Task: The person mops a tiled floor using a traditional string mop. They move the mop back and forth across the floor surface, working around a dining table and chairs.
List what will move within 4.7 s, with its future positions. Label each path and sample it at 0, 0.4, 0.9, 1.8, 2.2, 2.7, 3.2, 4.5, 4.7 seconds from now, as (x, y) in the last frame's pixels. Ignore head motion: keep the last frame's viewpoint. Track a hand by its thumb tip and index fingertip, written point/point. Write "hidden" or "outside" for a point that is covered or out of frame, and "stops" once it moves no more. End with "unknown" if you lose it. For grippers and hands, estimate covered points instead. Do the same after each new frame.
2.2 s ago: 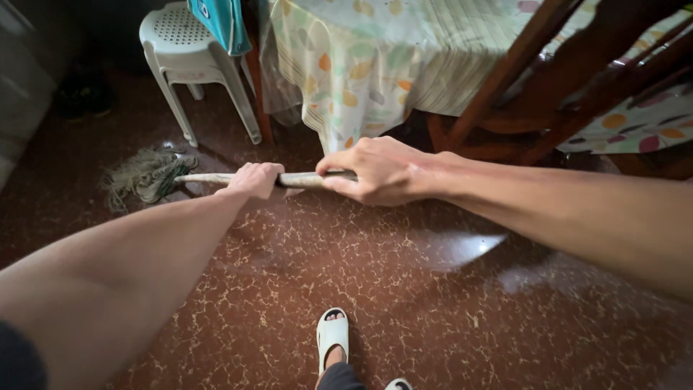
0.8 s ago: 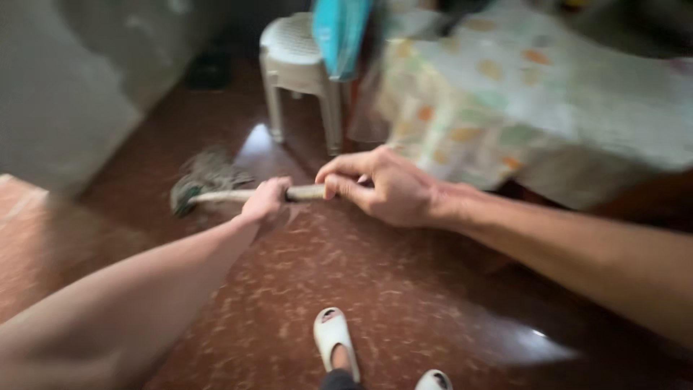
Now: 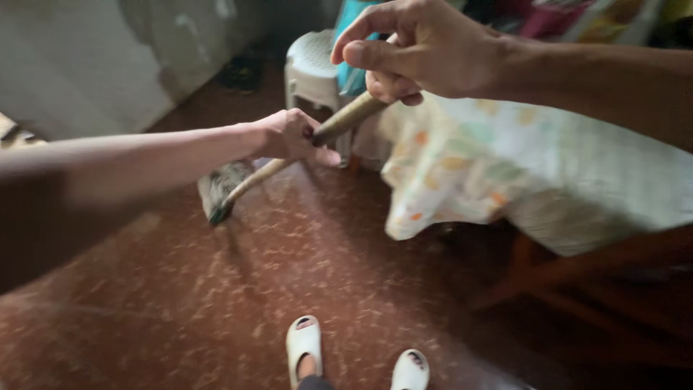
string mop with wooden handle: (273, 167) (359, 172) (290, 168) (226, 257) (294, 316) (115, 301) (52, 253) (438, 336) (398, 351)
left hand: (335, 161)/(321, 153) (397, 163)/(377, 157) (312, 187)/(299, 185) (308, 242)/(306, 243) (391, 279)/(370, 280) (216, 270)/(208, 257) (160, 227)/(159, 220) (518, 327)/(484, 312) (474, 326)/(454, 307)
right hand: (355, 53)/(348, 64) outside (326, 93)/(318, 109) (367, 228)/(348, 237) (511, 258)/(472, 261) (197, 304)/(184, 300) (99, 240)/(97, 236) outside outside

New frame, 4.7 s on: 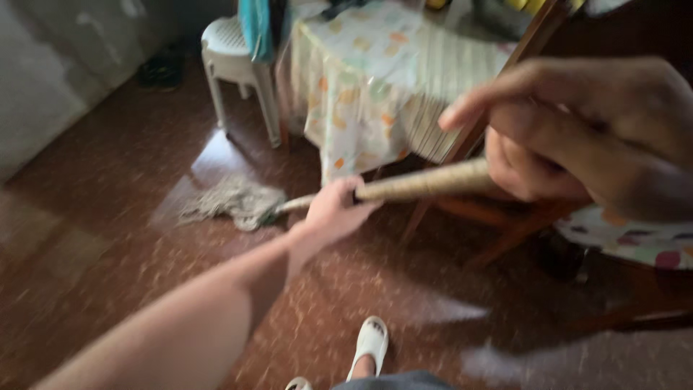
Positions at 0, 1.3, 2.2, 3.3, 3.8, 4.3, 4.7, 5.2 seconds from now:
string mop with wooden handle: (301, 203) (380, 309) (226, 228) (493, 266) (478, 263) (216, 186) (222, 166) (389, 231)
left hand: (379, 205)/(365, 197) (461, 306)/(428, 299) (330, 210)/(322, 194) outside/(615, 220) (610, 170)/(558, 215) (334, 137)/(338, 148) (318, 135)/(313, 127) (497, 166)/(457, 182)
right hand: (512, 118)/(462, 127) (687, 360)/(610, 293) (325, 166)/(325, 180) outside outside (311, 54)/(286, 85) (280, 101)/(266, 124) (534, 140)/(505, 172)

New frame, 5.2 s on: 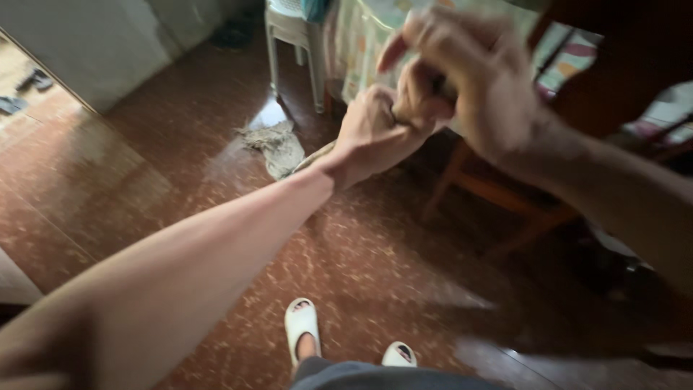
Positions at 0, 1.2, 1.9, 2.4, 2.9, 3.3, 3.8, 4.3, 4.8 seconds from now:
string mop with wooden handle: (319, 155) (212, 111) (265, 222) (215, 216) (189, 162) (273, 199) (433, 250) (276, 237) (294, 222)
left hand: (440, 115)/(409, 133) (278, 129)/(281, 117) (401, 147)/(389, 163) (327, 178)/(326, 173) (261, 144)/(271, 142) (366, 197)/(352, 190) (545, 177)/(504, 205) (374, 194)/(354, 192) (368, 215)/(364, 189)
right hand: (426, 61)/(404, 95) (220, 126)/(217, 139) (382, 123)/(333, 172) (264, 184)/(236, 204) (216, 175)/(206, 187) (346, 215)/(329, 238) outside/(629, 210) (347, 241)/(344, 264) (368, 245)/(353, 255)

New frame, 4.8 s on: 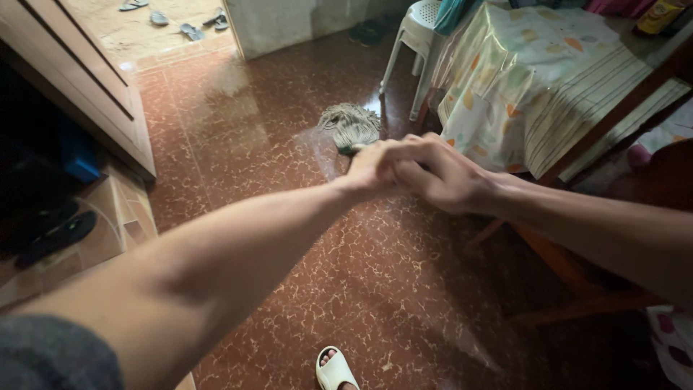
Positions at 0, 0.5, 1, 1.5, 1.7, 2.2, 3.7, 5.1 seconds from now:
string mop with wooden handle: (357, 144) (554, 319) (498, 265) (359, 164) (356, 170) (624, 316) (394, 241) (357, 289)
left hand: (416, 176)/(423, 156) outside/(685, 296) (595, 278)/(579, 266) (418, 202)/(417, 182) (433, 193)/(428, 179) outside (464, 232)/(442, 233) (417, 276)/(424, 250)
right hand: (405, 174)/(389, 180) outside (677, 314)/(636, 319) (408, 219)/(391, 211) (431, 227)/(404, 198) outside (522, 267)/(485, 261) (456, 338)/(438, 323)

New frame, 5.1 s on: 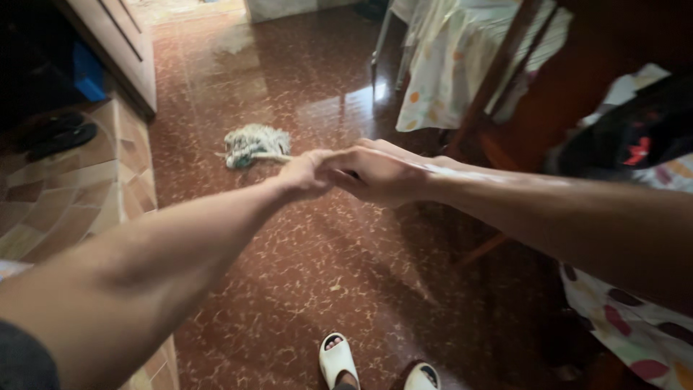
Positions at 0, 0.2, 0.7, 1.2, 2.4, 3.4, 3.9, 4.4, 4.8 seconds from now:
string mop with wooden handle: (276, 158) (262, 149) (317, 216) (525, 371) (258, 237) outside (270, 289) (350, 368) outside
left hand: (339, 176)/(350, 159) (326, 173)/(326, 164) (377, 205)/(372, 194) (560, 269)/(544, 299) (330, 235)/(318, 242) (527, 299)/(522, 304) (342, 265)/(335, 256) (430, 340)/(408, 328) outside/(600, 384)
right hand: (329, 177)/(325, 176) (302, 169)/(299, 173) (382, 227)/(356, 220) outside (356, 243)/(343, 247) outside (401, 300)/(372, 291) outside outside

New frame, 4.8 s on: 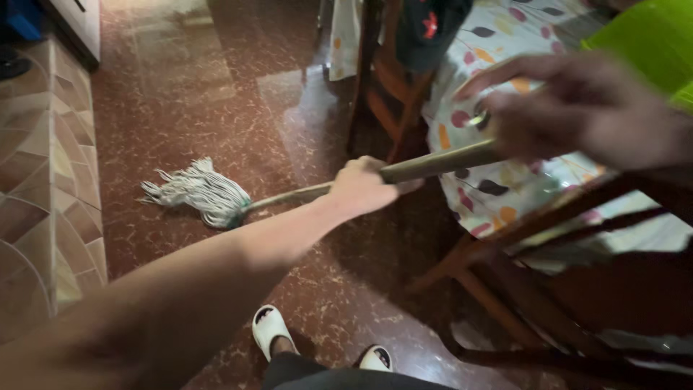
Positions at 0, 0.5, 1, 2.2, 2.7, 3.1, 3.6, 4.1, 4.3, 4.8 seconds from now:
string mop with wooden handle: (316, 191) (317, 197) (236, 188) (410, 256) (235, 204) (204, 217) (346, 260) (420, 288) (335, 271) (178, 223)
left hand: (419, 186)/(389, 182) (407, 191)/(394, 194) (303, 202)/(302, 193) (481, 241)/(470, 241) (316, 198)/(313, 187) (292, 219)/(295, 196) (431, 235)/(397, 225) (481, 224)/(474, 228) (396, 229)/(395, 231) (263, 211)/(256, 202)
right hand: (493, 104)/(458, 107) (542, 82)/(501, 110) (302, 174)/(292, 186) outside/(643, 175) (300, 176)/(297, 187) (270, 198)/(269, 207) (525, 224)/(484, 215) outside (534, 212)/(483, 208) (222, 201)/(231, 209)

